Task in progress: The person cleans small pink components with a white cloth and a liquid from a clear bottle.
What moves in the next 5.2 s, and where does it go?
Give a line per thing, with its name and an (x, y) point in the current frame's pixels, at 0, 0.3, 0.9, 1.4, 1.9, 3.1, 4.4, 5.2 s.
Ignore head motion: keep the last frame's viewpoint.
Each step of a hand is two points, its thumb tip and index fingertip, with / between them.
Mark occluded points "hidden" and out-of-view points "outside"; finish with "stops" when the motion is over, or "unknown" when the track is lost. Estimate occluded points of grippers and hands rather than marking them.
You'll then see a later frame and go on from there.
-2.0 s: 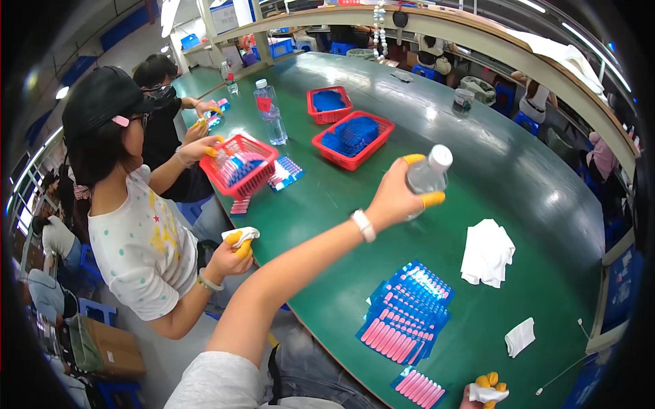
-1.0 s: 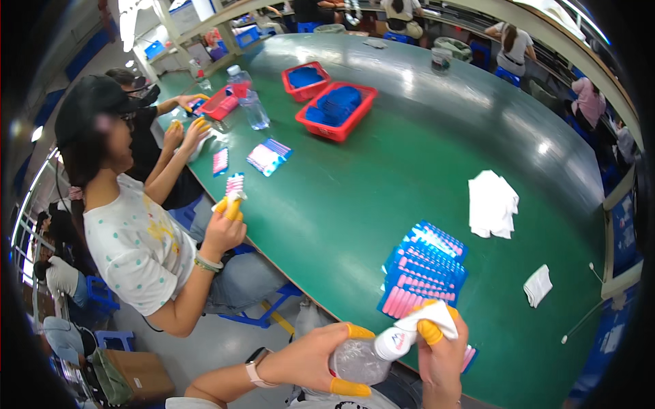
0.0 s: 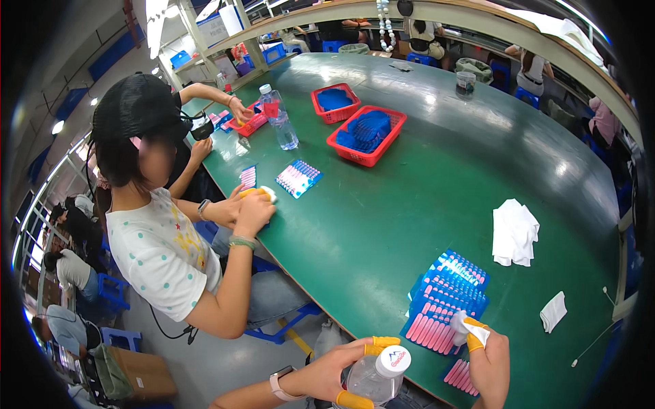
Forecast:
clear plastic bottle with white cap and red label: (375, 380) (381, 382) (376, 389) (359, 323) (356, 228) (355, 235) stops
white wiping cloth: (469, 329) (425, 368) (462, 341) (459, 326) (451, 322) (429, 360) (437, 357) (428, 329)
left hand: outside/(395, 349) outside/(405, 356) outside/(398, 367) (344, 326)/(359, 293) (369, 235)/(342, 201) (411, 323)/(441, 331) (430, 367)/(438, 345) (414, 323)/(433, 323)
right hand: (470, 335)/(465, 323) (409, 373)/(398, 357) (466, 332)/(460, 325) (478, 319)/(461, 317) (452, 339)/(460, 307) (444, 353)/(460, 328) (437, 360)/(442, 342) (429, 358)/(429, 343)

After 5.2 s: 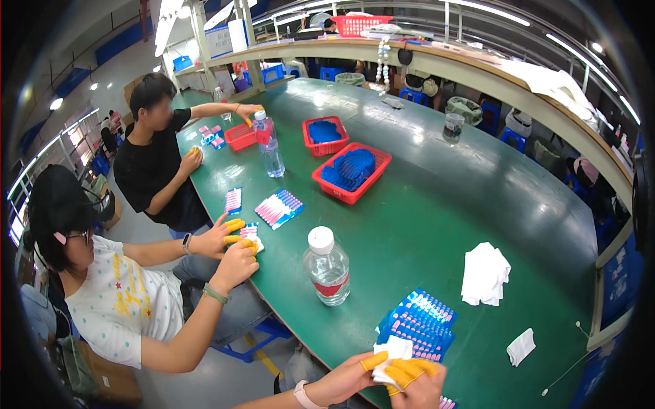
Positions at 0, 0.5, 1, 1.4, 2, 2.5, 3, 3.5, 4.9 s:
clear plastic bottle with white cap and red label: (327, 271) (327, 271) (327, 271) (327, 271) (329, 270) (344, 393) (325, 402) (326, 403) (322, 399)
white wiping cloth: (393, 359) (409, 370) (402, 371) (396, 372) (436, 349) (407, 351) (387, 363) (385, 362) (392, 360)
left hand: (381, 353)/(398, 353) (390, 376)/(398, 359) (391, 381)/(400, 356) (386, 381)/(382, 356) (330, 279)/(295, 238) outside/(355, 368) outside/(339, 376) outside/(334, 390) (338, 404)/(337, 387)
right hand: (394, 385)/(394, 371) (405, 382)/(408, 368) (395, 383)/(396, 369) (387, 387)/(391, 371) (434, 358)/(436, 342) (406, 366)/(404, 352) (392, 373)/(381, 366) (387, 372)/(376, 367) (396, 369)/(384, 361)

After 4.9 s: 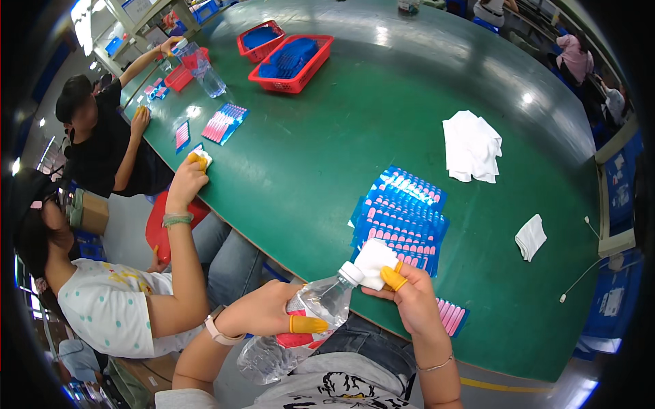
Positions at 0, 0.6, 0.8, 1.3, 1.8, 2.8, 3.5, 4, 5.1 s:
clear plastic bottle with white cap and red label: (302, 324) (350, 316) (283, 209) (248, 128) (253, 134) (264, 117) (252, 142) stops
white wiping cloth: (376, 262) (454, 252) (469, 249) (506, 281) (474, 271) (489, 266) (504, 268) (420, 321) (459, 291)
left hand: (321, 328)/(321, 305) (373, 345)/(366, 289) (339, 234)/(294, 164) (282, 127)/(248, 103) (282, 147)/(249, 119) (302, 135)/(265, 120) (271, 159)/(229, 145) (398, 358)/(401, 333) (392, 352)/(399, 339)
right hand: (383, 272)/(367, 264) (468, 269)/(452, 244) (488, 265)/(473, 241) (517, 296)/(509, 276) (490, 287)/(478, 264) (502, 279)/(493, 256) (505, 280)/(507, 259) (429, 331)/(430, 315) (438, 313)/(445, 302)

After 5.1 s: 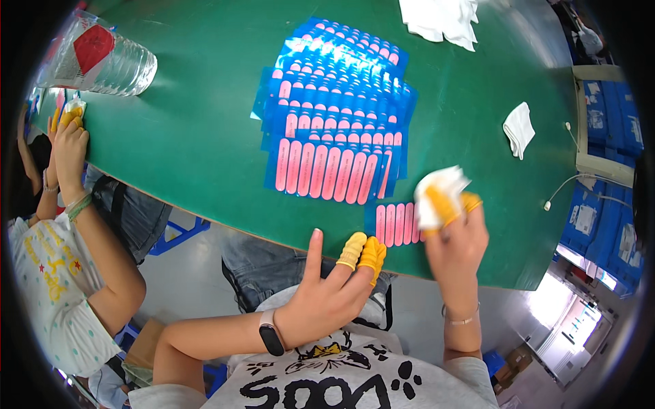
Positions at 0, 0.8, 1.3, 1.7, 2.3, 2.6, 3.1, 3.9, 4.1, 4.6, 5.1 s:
white wiping cloth: (440, 196) (456, 202) (439, 200) (430, 214) (436, 198) (419, 217) (425, 207) (498, 195) (510, 196) (480, 196) (509, 176)
blue sheet of pink strips: (401, 223) (401, 223) (401, 223) (401, 223) (414, 215) (427, 209) (421, 213) (472, 200) (478, 200) stops
left hand: (363, 286)/(367, 267) (369, 285)/(371, 267) (368, 284)/(370, 266) (369, 287)/(363, 273) (387, 283)/(384, 264) (390, 278)/(382, 268) (394, 280)/(391, 269) (431, 272)/(431, 255) (420, 284)/(420, 258) (439, 272)/(436, 241) (430, 272)/(435, 239)
right hand: (414, 227)/(423, 213) (434, 229)/(444, 204) (427, 221)/(433, 199) (421, 235)/(426, 213) (426, 221)/(428, 199) (417, 234)/(412, 215) (426, 221)/(426, 200) (488, 206)/(493, 189) (499, 204)/(509, 187) (468, 209)/(473, 192) (496, 192)/(501, 180)

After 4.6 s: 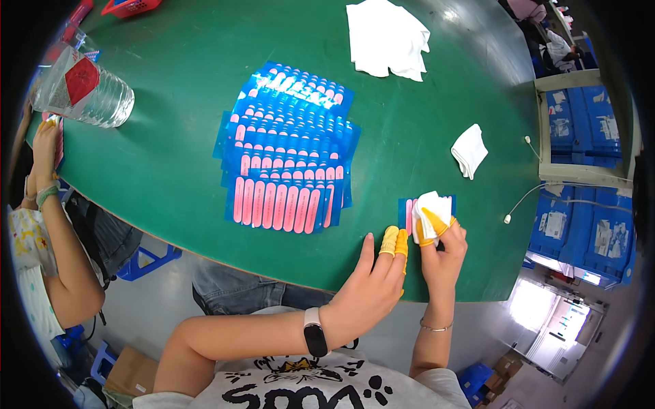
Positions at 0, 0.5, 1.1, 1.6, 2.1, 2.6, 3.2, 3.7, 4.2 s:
white wiping cloth: (431, 217) (460, 194) (414, 227) (328, 259) (382, 224) (341, 252) (348, 216) (382, 214) (351, 241)
blue sheet of pink strips: (275, 206) (275, 206) (302, 249) (323, 247) (330, 246) (330, 238) (320, 248) stops
left hand: (395, 291)/(390, 262) (387, 292)/(389, 261) (293, 308)/(289, 261) (307, 307)/(300, 273) (318, 314)/(312, 278) (300, 308)/(302, 280) (290, 292)/(293, 287) (288, 287)/(303, 284) (288, 286)/(301, 284)
right hand: (420, 230)/(423, 214) (448, 212)/(453, 199) (397, 246)/(412, 223) (330, 277)/(324, 255) (361, 253)/(363, 234) (346, 267)/(333, 247) (346, 242)/(332, 226) (372, 238)/(360, 222) (359, 246)/(345, 232)

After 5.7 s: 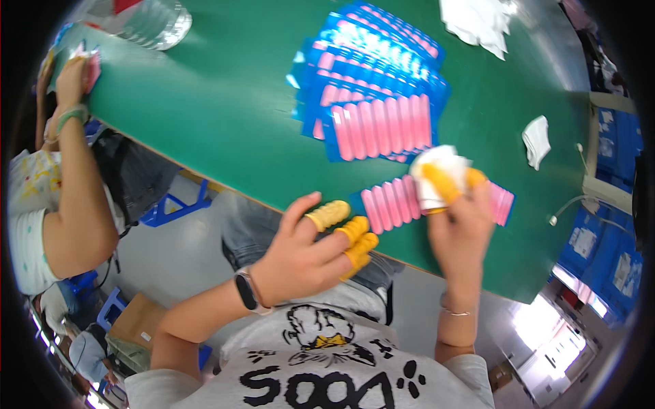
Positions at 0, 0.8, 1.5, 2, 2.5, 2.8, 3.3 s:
white wiping cloth: (439, 177) (499, 237) (544, 228) (428, 200) (457, 184) (460, 181) (411, 223)
blue sheet of pink strips: (399, 201) (458, 249) (498, 201) stops
blue sheet of pink strips: (381, 127) (381, 127) (369, 148) (389, 195) (399, 195) stops
left hand: (354, 256)/(366, 245) (430, 269)/(435, 245) (361, 228)/(356, 167) (373, 267)/(376, 229) (388, 269)/(387, 247) (382, 274)/(385, 247) (354, 278)/(359, 251)
right hand: (429, 203)/(427, 179) (505, 257)/(504, 218) (541, 246)/(549, 216) (410, 219)/(410, 197) (455, 203)/(449, 178) (442, 201)/(441, 177) (409, 230)/(407, 207)

